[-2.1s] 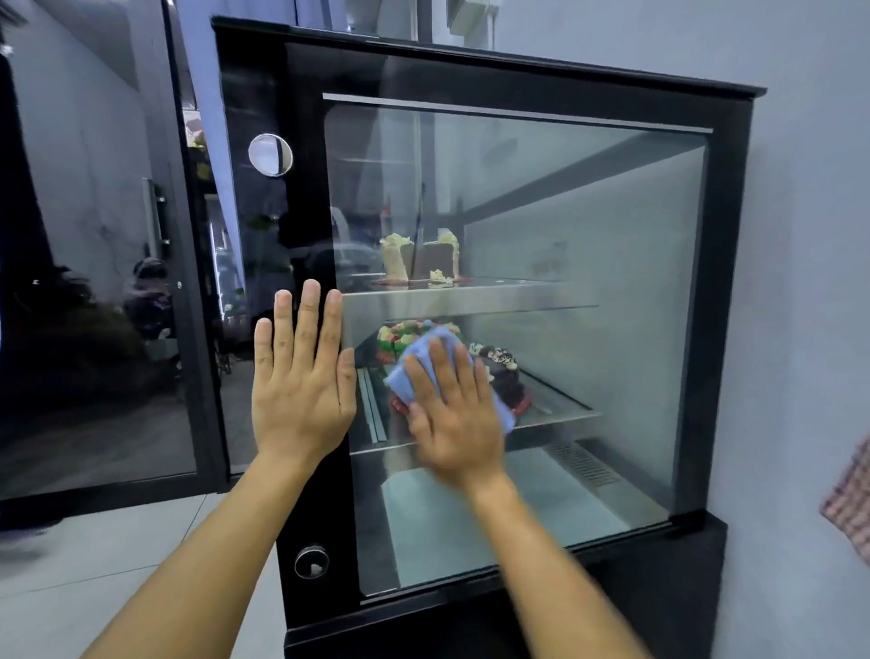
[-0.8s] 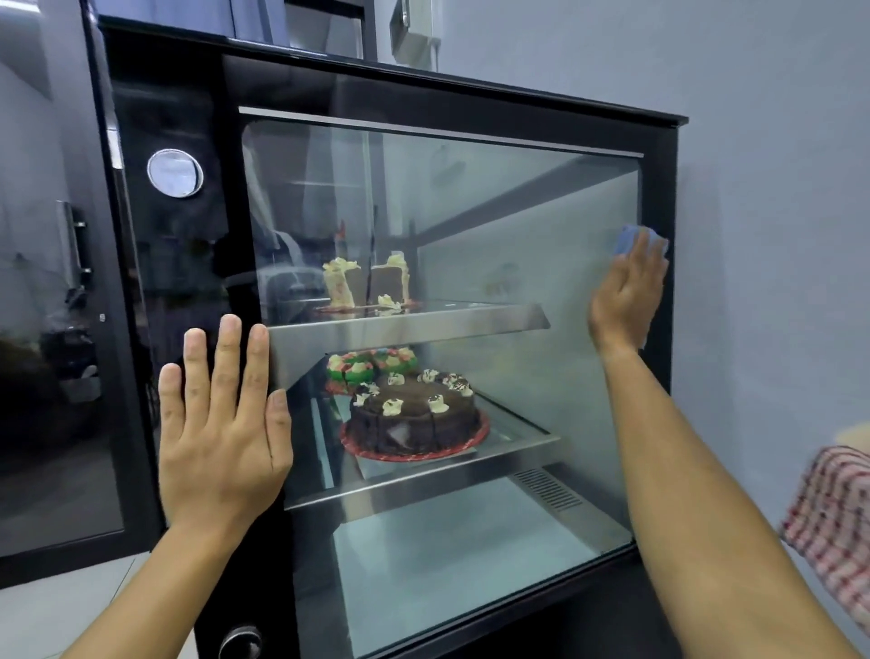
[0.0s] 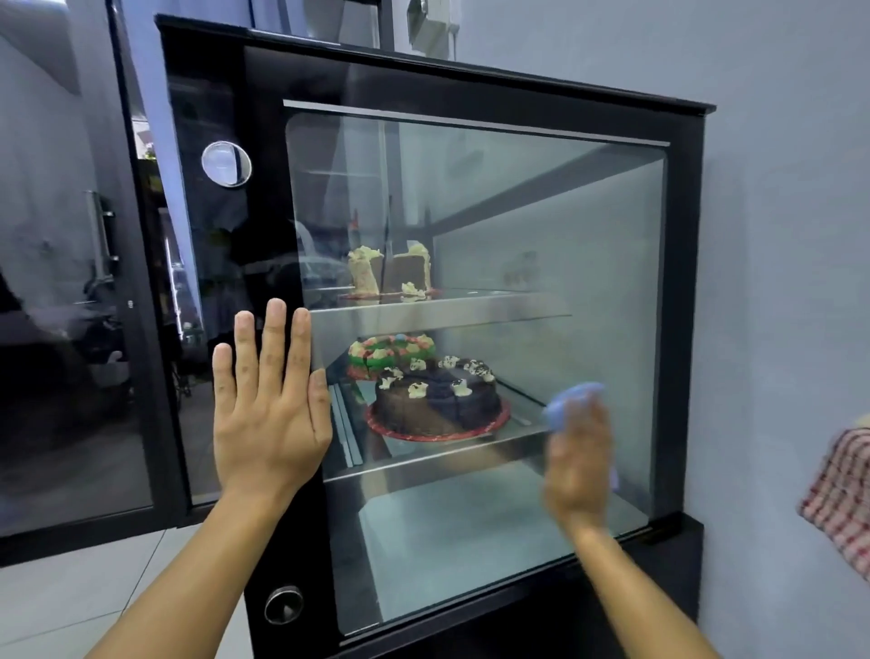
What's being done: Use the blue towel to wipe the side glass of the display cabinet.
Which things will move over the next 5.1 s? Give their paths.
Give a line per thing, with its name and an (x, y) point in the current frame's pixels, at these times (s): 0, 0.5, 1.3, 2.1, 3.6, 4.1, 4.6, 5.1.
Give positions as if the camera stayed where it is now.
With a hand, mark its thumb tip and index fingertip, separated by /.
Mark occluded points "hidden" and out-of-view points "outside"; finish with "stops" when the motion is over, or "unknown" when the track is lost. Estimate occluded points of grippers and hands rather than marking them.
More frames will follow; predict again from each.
blue towel: (578, 414) (385, 512) (294, 496) (329, 617) (502, 439) (602, 378) (536, 375) (536, 307)
left hand: (309, 371)/(285, 313) (302, 377)/(293, 316) (314, 319)/(337, 264) (309, 361)/(315, 299) (311, 468)/(297, 411) (312, 467)/(295, 411) (374, 407)/(352, 348) (376, 411)/(352, 354)
right hand: (561, 428)/(572, 391) (367, 543)/(342, 506) (250, 547)/(246, 478) outside/(281, 636) (493, 462)/(515, 421) (588, 398)/(602, 361) (526, 397)/(529, 355) (526, 335)/(533, 291)

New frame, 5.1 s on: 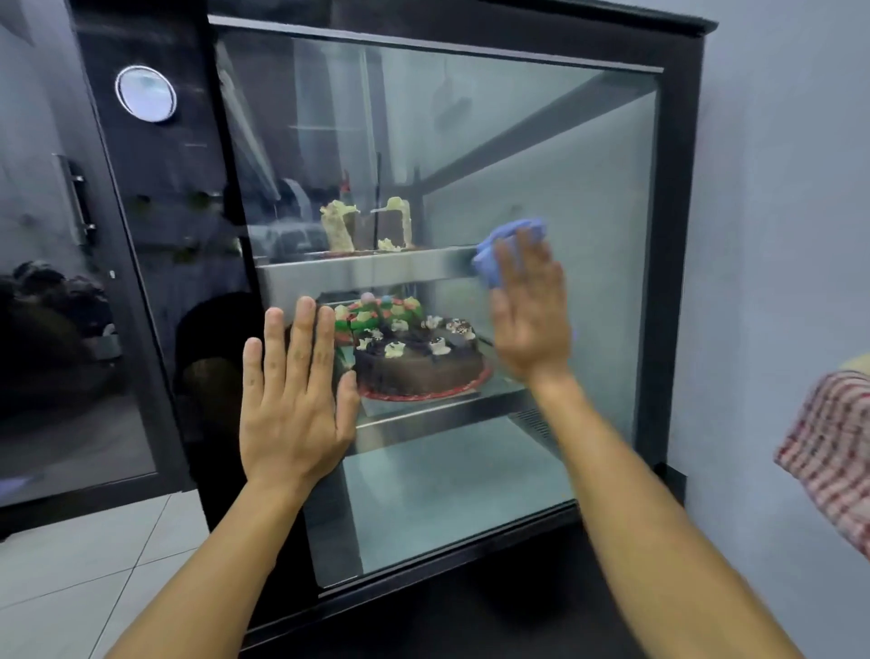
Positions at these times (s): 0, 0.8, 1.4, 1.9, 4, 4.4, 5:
blue towel: (511, 257) (667, 401) (647, 447) (478, 441) hidden hidden (423, 436)
left hand: (341, 370)/(312, 311) (342, 373)/(313, 312) (342, 373)/(314, 313) (339, 374)/(315, 316) (272, 381)/(294, 323) (274, 381)/(294, 325) (281, 407)/(296, 353)
right hand: (501, 288)/(507, 240) (658, 408)/(678, 406) (650, 449)/(661, 453) (478, 472)/(475, 430) unknown

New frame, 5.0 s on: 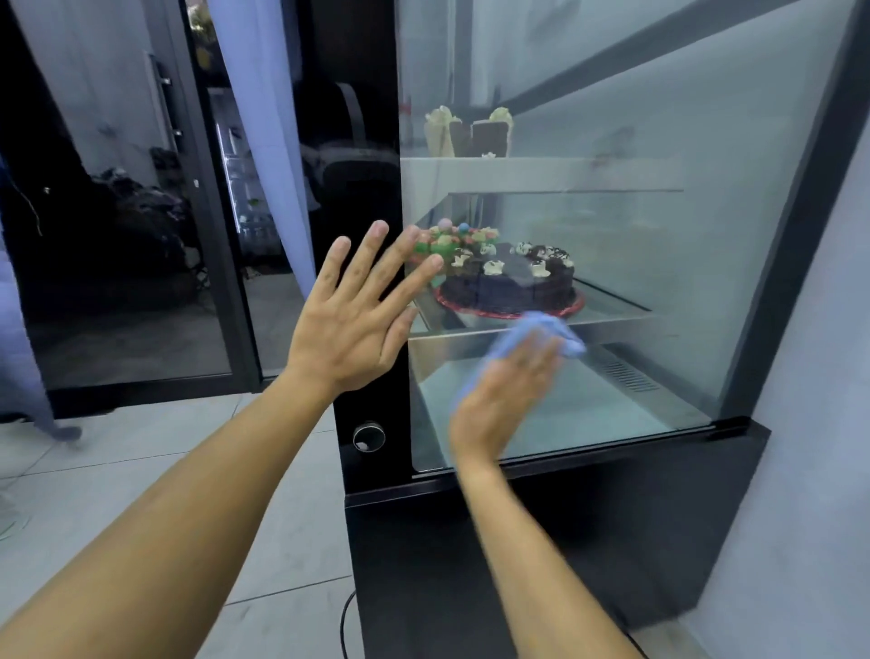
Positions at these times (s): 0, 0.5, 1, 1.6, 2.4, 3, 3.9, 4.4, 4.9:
blue towel: (527, 348) (424, 472) (621, 414) (657, 340) (742, 405) (553, 283) outside outside outside
left hand: (405, 300)/(426, 248) (406, 300)/(425, 247) (406, 300)/(425, 248) (420, 309)/(421, 255) (420, 310)/(423, 255) (426, 316)/(426, 255) outside outside outside
right hand: (506, 356)/(549, 333) (428, 504)/(394, 472) (606, 431)/(617, 390) (638, 363)/(666, 329) (733, 401)/(759, 414) (535, 310)/(556, 267) outside outside outside

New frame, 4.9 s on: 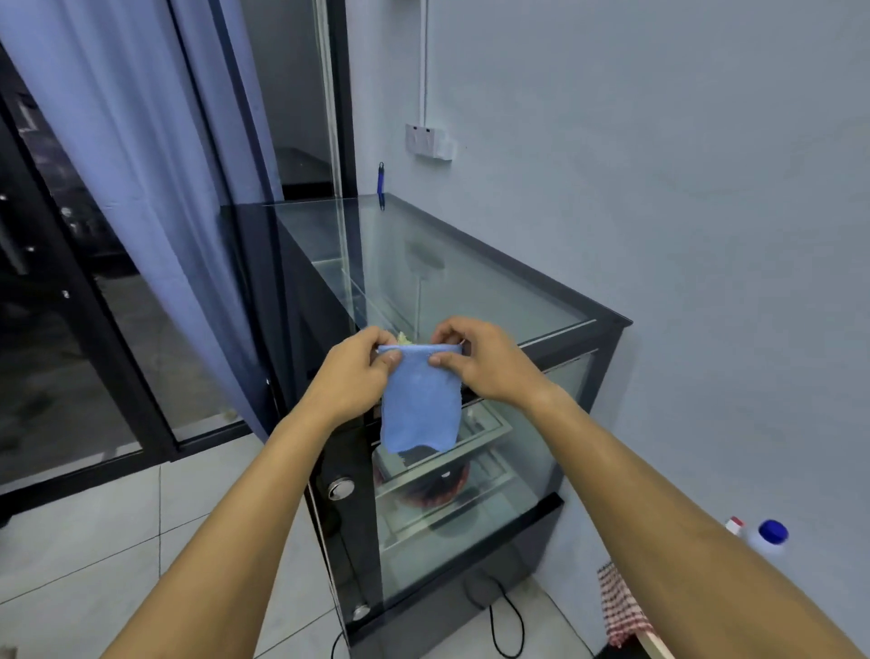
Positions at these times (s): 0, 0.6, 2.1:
blue towel: (420, 398) (584, 580) outside
left hand: (394, 352)/(397, 357) (600, 501)/(607, 506) (647, 649)/(664, 644)
right hand: (433, 357)/(436, 352) (591, 546)/(599, 552) outside

